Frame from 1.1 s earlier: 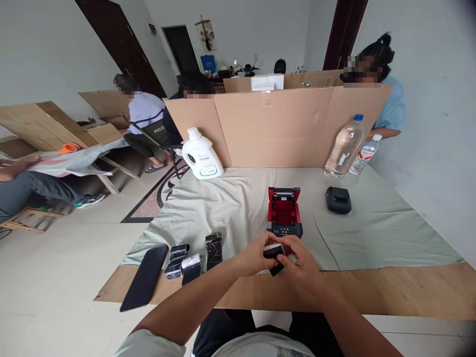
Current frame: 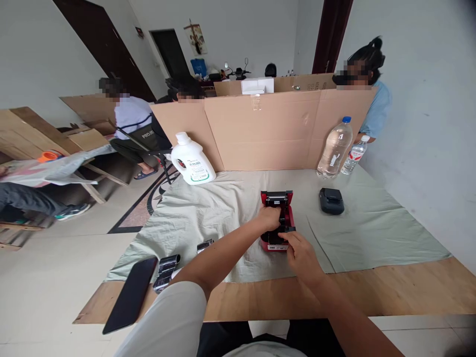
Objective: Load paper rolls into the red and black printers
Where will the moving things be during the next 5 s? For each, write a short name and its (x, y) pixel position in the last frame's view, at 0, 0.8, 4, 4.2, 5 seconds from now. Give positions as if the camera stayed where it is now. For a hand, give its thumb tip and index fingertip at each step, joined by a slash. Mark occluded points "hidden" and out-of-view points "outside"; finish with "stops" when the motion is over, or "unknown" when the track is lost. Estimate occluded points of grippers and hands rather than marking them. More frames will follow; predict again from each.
red and black printer: (277, 220) (276, 222) (209, 197) stops
small black printer: (331, 201) (331, 201) (331, 201) (331, 201) (317, 200)
left hand: (279, 224)/(279, 217) (269, 197)/(271, 186) (159, 224)/(154, 223) (207, 220)/(203, 215) (293, 266)/(295, 246)
right hand: (291, 244)/(277, 235) (286, 243)/(277, 240) (243, 279)/(238, 261) (295, 219)/(297, 207) (312, 205)/(324, 190)

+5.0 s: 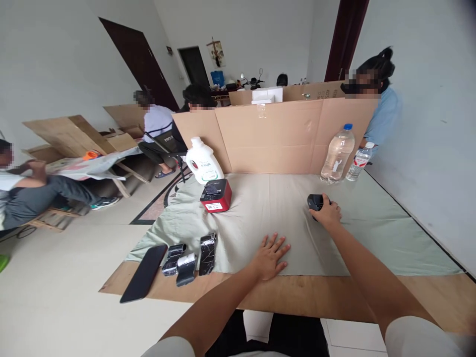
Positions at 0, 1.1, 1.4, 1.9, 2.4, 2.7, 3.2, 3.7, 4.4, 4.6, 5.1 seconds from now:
small black printer: (316, 203) (272, 229) (272, 230) (272, 228) (272, 227) (271, 228) (270, 228) (271, 227) (271, 226) stops
left hand: (288, 264)/(291, 246) (261, 244)/(263, 233) (265, 242)/(267, 231) (263, 225)/(264, 221) (263, 225)/(267, 220) (262, 225)/(265, 221) (265, 226)/(270, 212) (264, 225)/(268, 215) (266, 214)/(265, 216) (266, 216)/(269, 210) (274, 224)/(275, 221)
right hand: (311, 209)/(324, 195) (267, 239)/(275, 222) (269, 240)/(275, 224) (276, 228)/(274, 223) (276, 230)/(279, 219) (275, 230)/(278, 219) (276, 230)/(278, 215) (276, 229)/(283, 217) stops

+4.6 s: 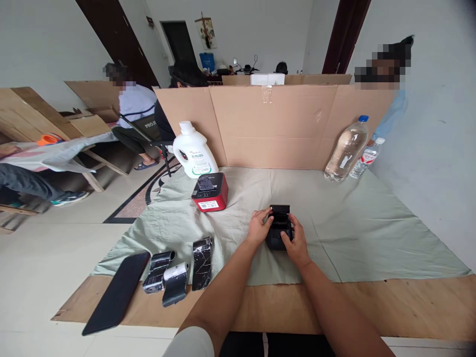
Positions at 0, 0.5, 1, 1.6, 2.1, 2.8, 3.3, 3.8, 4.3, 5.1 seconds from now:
black marbled paper roll: (202, 261) (202, 261) (202, 261) (202, 261) (202, 261) (270, 244) (281, 227) (280, 227) (280, 229) hidden
black paper roll: (280, 224) (283, 219) (280, 219) (211, 230) (179, 249) stops
left hand: (271, 216)/(273, 209) (280, 225)/(280, 221) (280, 227)/(278, 222) (214, 229)/(216, 222) (192, 250)/(195, 236) (268, 232)/(276, 225) (278, 224)/(282, 217) (279, 225)/(280, 221) (270, 205)/(272, 199) (276, 231)/(279, 224)
right hand: (283, 231)/(290, 215) (286, 230)/(290, 215) (272, 243)/(288, 213) (272, 244)/(287, 214) (272, 245)/(286, 214) (276, 238)/(286, 215) (286, 235)/(280, 230) (287, 234)/(280, 230) (294, 232)/(285, 232) (287, 228)/(283, 226)

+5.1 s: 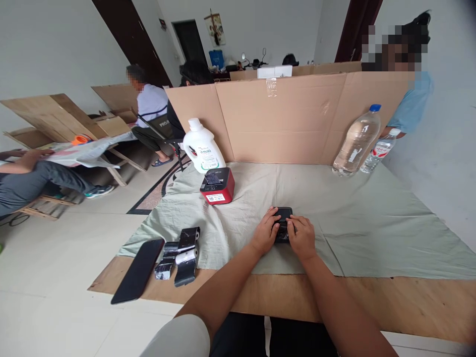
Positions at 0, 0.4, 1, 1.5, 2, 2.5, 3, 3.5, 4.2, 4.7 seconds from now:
red and black printer: (217, 185) (217, 185) (217, 185) (217, 185) (217, 185) (219, 183) (252, 191) (283, 219) (281, 223) (279, 222)
small black printer: (283, 224) (280, 217) (322, 190) (348, 195) stops
left hand: (278, 223)/(282, 217) (262, 217)/(268, 209) (281, 234)/(284, 225) (284, 239)/(287, 227) (246, 223)/(239, 212) (232, 190)/(205, 181) (258, 200)/(232, 182) (292, 243)/(264, 217) (266, 222)/(266, 203) unknown
right hand: (290, 221)/(286, 219) (272, 226)/(284, 216) (315, 198)/(327, 184) (324, 198)/(335, 188) (275, 230)/(281, 217) (275, 229)/(279, 217) (278, 224)/(282, 214) (303, 219)/(297, 208) (286, 231)/(283, 231) (286, 231)/(285, 228)

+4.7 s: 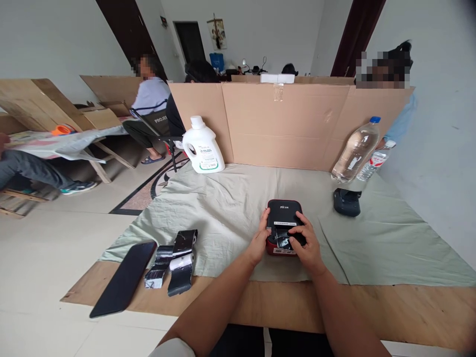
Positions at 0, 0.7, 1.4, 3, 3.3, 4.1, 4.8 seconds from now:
dark paper roll: hidden hidden (285, 226) (285, 219) (284, 221) (191, 217) (192, 220)
right hand: (292, 236)/(290, 233) (292, 235)/(293, 231) (295, 234)/(303, 219) (308, 231)/(302, 223) (308, 230)/(303, 222) stops

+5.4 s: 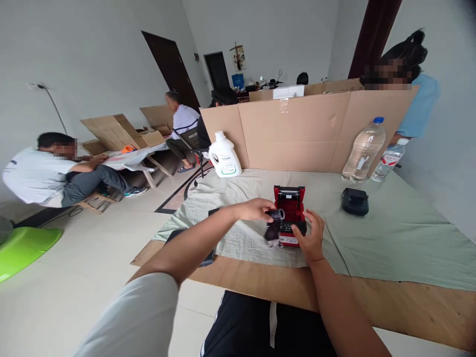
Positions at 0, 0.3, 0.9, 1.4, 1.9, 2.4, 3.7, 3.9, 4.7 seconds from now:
red and black printer: (289, 216) (288, 215) (288, 216) (288, 217) (288, 218) (287, 217) (236, 186) stops
black and white paper roll: (275, 219) (285, 218) (286, 219) (286, 221) hidden hidden hidden hidden hidden
left hand: (273, 222)/(276, 217) (288, 219)/(286, 214) (285, 211)/(289, 212) (279, 195)/(284, 188) (277, 224)/(280, 213) (276, 225)/(279, 215) (224, 180)/(229, 181) (221, 185)/(222, 185) (291, 241)/(295, 227)
right hand: (295, 225)/(302, 213) (291, 228)/(289, 225) (288, 230)/(287, 227) (287, 230)/(288, 228) (288, 229)/(294, 218) (288, 224)/(297, 217) unknown

